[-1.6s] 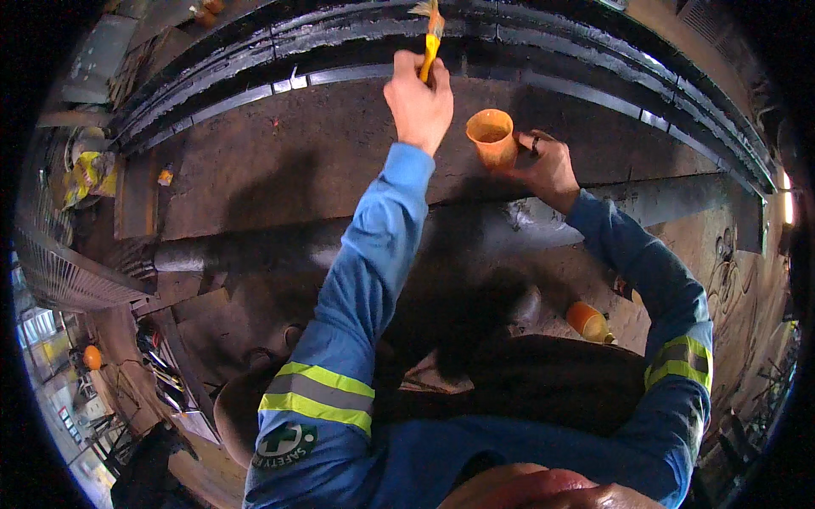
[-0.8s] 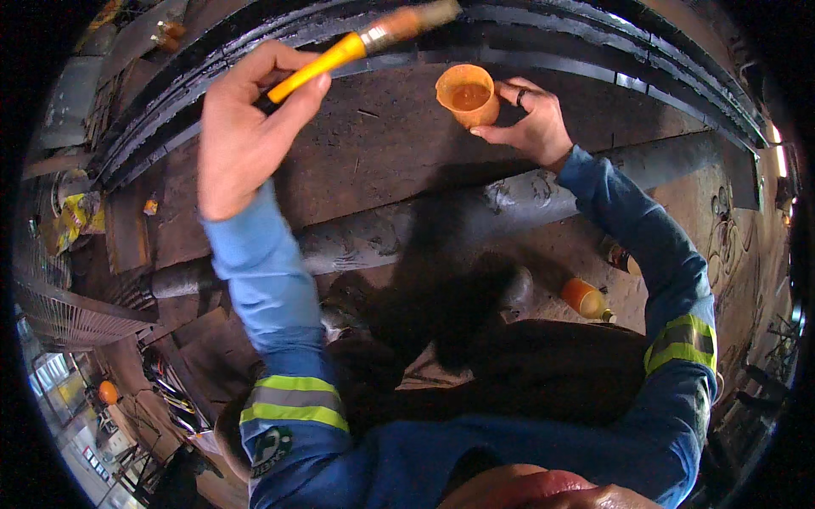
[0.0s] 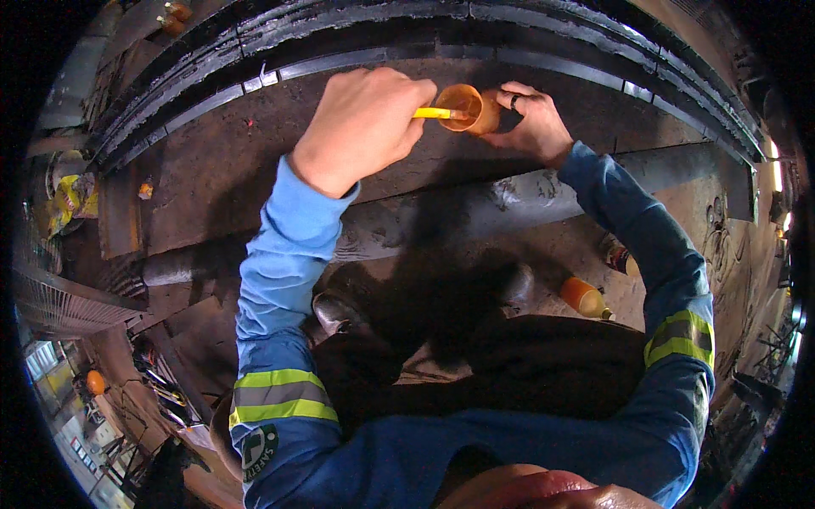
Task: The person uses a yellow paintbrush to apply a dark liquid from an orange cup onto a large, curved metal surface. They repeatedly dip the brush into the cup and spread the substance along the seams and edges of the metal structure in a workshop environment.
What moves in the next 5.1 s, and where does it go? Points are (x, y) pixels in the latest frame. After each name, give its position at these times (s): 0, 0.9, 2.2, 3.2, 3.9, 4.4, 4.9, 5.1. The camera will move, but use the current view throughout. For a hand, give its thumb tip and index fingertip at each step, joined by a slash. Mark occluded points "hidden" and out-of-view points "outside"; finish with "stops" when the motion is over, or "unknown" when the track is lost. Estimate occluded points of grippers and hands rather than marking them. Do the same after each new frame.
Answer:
yellow paintbrush: (439, 113) (406, 97) (284, 17) (293, 57) (381, 32) (355, 35) (379, 30) (323, 38)
orange plastic cup: (467, 109) (469, 98) (490, 71) (483, 115) (488, 123) (481, 124) stops
left hand: (416, 117)/(415, 103) (381, 107)/(374, 105) (269, 63)/(287, 53) (294, 78)/(302, 82) (380, 57)/(367, 56) (369, 57)/(358, 60) (375, 50)/(362, 47) (335, 58)/(323, 60)
right hand: (488, 138)/(489, 94) (479, 128)/(491, 92) (486, 101)/(503, 82) (491, 146)/(498, 107) (495, 151)/(503, 116) (490, 150)/(497, 116) stops

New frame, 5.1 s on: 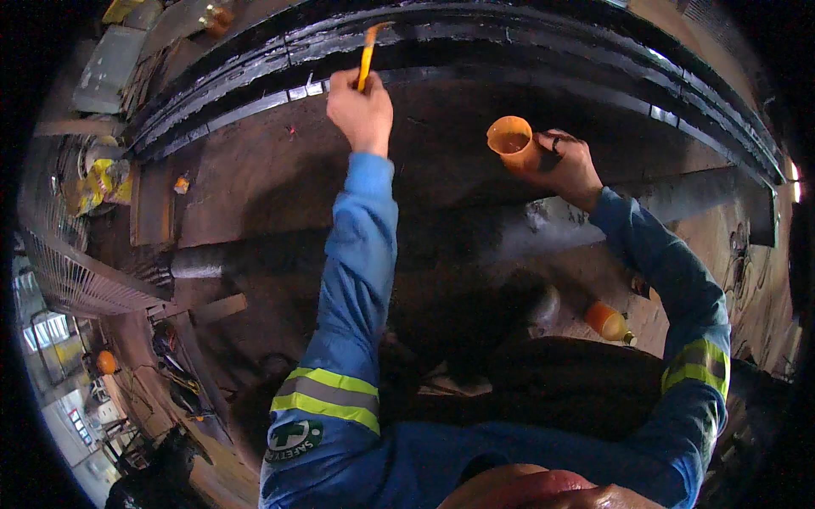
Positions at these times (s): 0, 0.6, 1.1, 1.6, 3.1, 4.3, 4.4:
yellow paintbrush: (367, 56) (431, 64) (471, 56) (470, 72) (457, 52) stops
left hand: (378, 76)/(366, 77) (430, 87)/(415, 83) (473, 75)/(460, 74) (475, 92)/(463, 92) (440, 75)/(434, 69) (456, 82)/(444, 71) (458, 83)/(446, 71)

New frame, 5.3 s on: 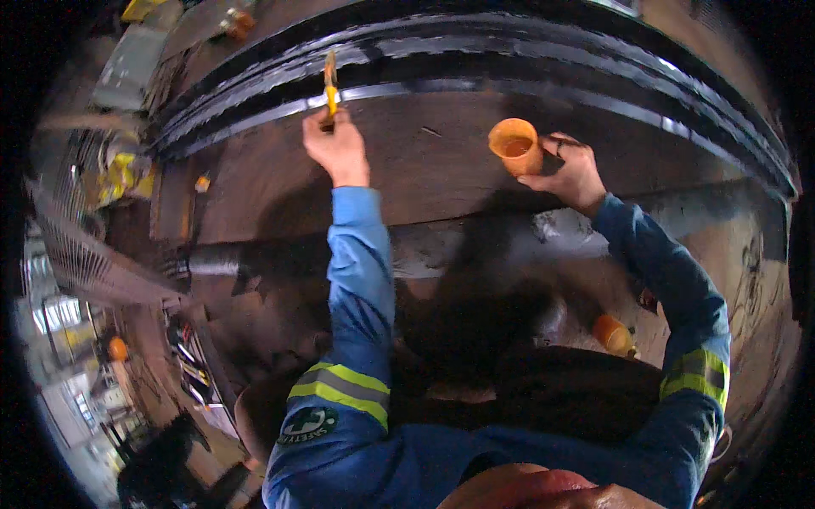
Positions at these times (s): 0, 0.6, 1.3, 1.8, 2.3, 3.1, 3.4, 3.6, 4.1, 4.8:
yellow paintbrush: (331, 89) (379, 45) (419, 113) (334, 152) (337, 162) (110, 119) (47, 185) (151, 144) (214, 128) (211, 120)
orange plastic cup: (516, 146) (483, 114) (440, 123) (414, 136) (394, 131) (386, 140) (379, 144) (389, 147) (439, 90) (452, 76)
left hand: (341, 105)/(333, 105) (314, 70)/(336, 42) (384, 117)/(395, 101) (302, 168)/(305, 161) (318, 185)/(321, 186) (98, 149)/(134, 124) (43, 194)/(59, 158) (161, 175)/(162, 165) (222, 144)/(227, 141) (216, 132)/(218, 131)
right hand: (526, 178)/(535, 139) (498, 145)/(504, 101) (470, 150)/(462, 109) (435, 165)/(440, 124) (417, 155)/(423, 115) (397, 165)/(410, 134) (394, 170)/(396, 136) (408, 173)/(411, 135) (440, 138)/(448, 83) (455, 117)/(468, 90)

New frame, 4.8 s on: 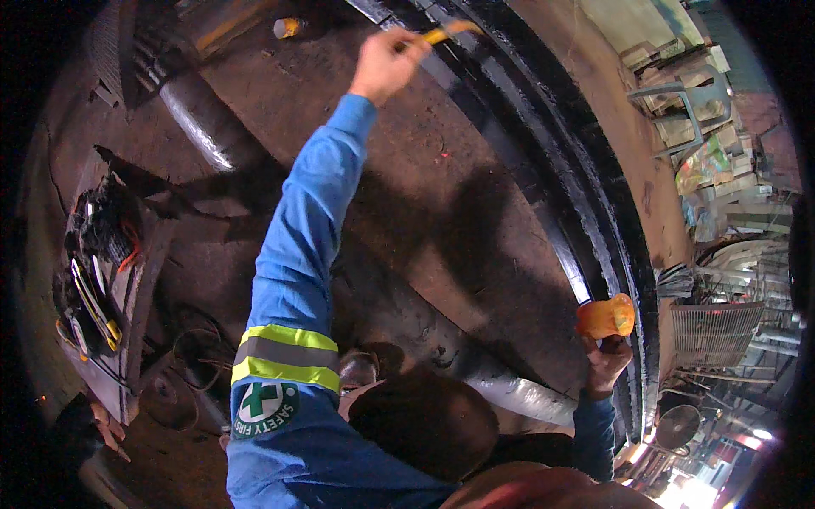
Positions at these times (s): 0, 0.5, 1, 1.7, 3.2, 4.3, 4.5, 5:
yellow paintbrush: (439, 36) (479, 88) (443, 25) (434, 16) (456, 49) (433, 35) (434, 35) (504, 120)
left hand: (426, 51)/(421, 49) (464, 94)/(457, 93) (436, 37)/(427, 38) (425, 26)/(419, 28) (453, 63)/(442, 58) (430, 48)/(417, 48) (433, 47)/(421, 47) (491, 129)/(480, 123)
right hand: (586, 337)/(600, 329) (585, 331)/(599, 317) (594, 321)/(605, 307) (593, 325)/(606, 311) (589, 341)/(602, 331) (585, 343)/(602, 332) stops

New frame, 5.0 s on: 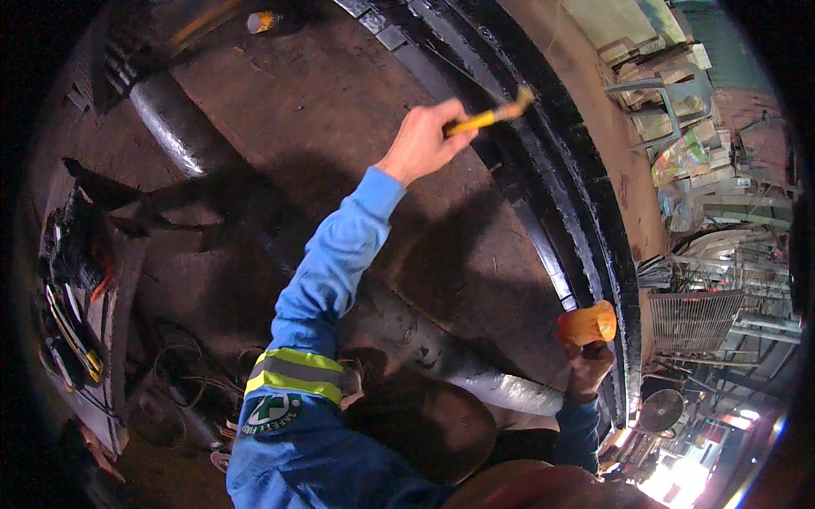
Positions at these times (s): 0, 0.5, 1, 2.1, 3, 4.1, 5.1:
yellow paintbrush: (486, 118) (396, 23) (463, 84) (456, 71) (523, 127) (499, 77) outside
orange plastic cup: (587, 324) (591, 326) (589, 334) (570, 338) (568, 325) (570, 315) (564, 308)
left hand: (473, 128)/(460, 121) (400, 39)/(385, 36) (449, 99)/(434, 97) (456, 97)/(443, 89) (496, 123)/(503, 108) (483, 77)/(475, 65) outside
right hand: (567, 344)/(583, 331) (571, 344)/(586, 328) (566, 354)/(584, 335) (549, 362)/(570, 332) (547, 347)/(569, 320) (549, 338)/(565, 317) (543, 331)/(559, 311)

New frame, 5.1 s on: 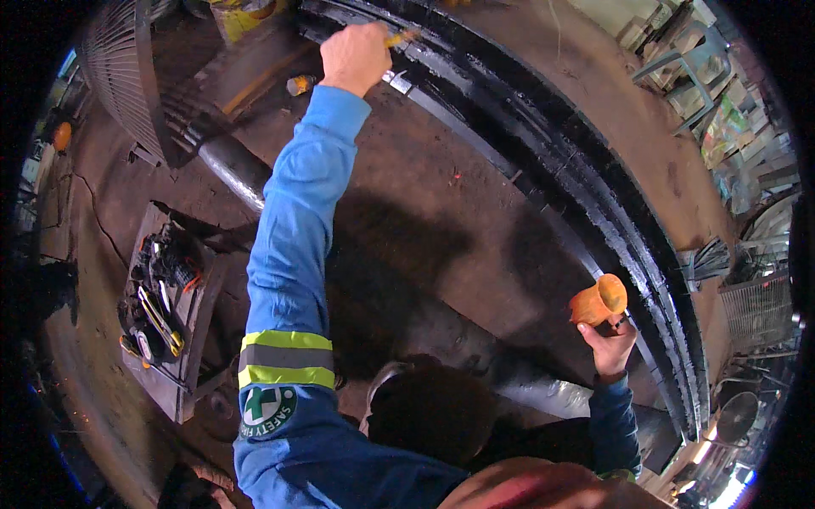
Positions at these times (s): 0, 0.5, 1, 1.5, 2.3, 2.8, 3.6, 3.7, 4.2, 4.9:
yellow paintbrush: (395, 41) (506, 122) (442, 93) (516, 163) (532, 172) (508, 145) (573, 305) (578, 338) (581, 351) (538, 317)
orange plastic cup: (599, 302) (604, 310) (621, 326) (620, 323) (613, 318) (619, 322) (594, 325) (586, 332) (573, 344) (569, 331)
left hand: (384, 46)/(381, 36) (491, 141)/(489, 130) (442, 109)/(429, 106) (505, 175)/(498, 169) (522, 181)/(517, 173) (511, 158)/(499, 161) (544, 295)/(547, 283) (545, 331)/(555, 319) (570, 350)/(571, 339) (528, 306)/(514, 308)
right hand: (580, 327)/(594, 305) (585, 335)/(602, 312) (598, 349)/(621, 324) (598, 346)/(615, 329) (593, 341)/(610, 322) (597, 344)/(617, 325) (585, 347)/(611, 321) (580, 354)/(607, 330) (570, 365)/(594, 342) (565, 351)/(587, 330)

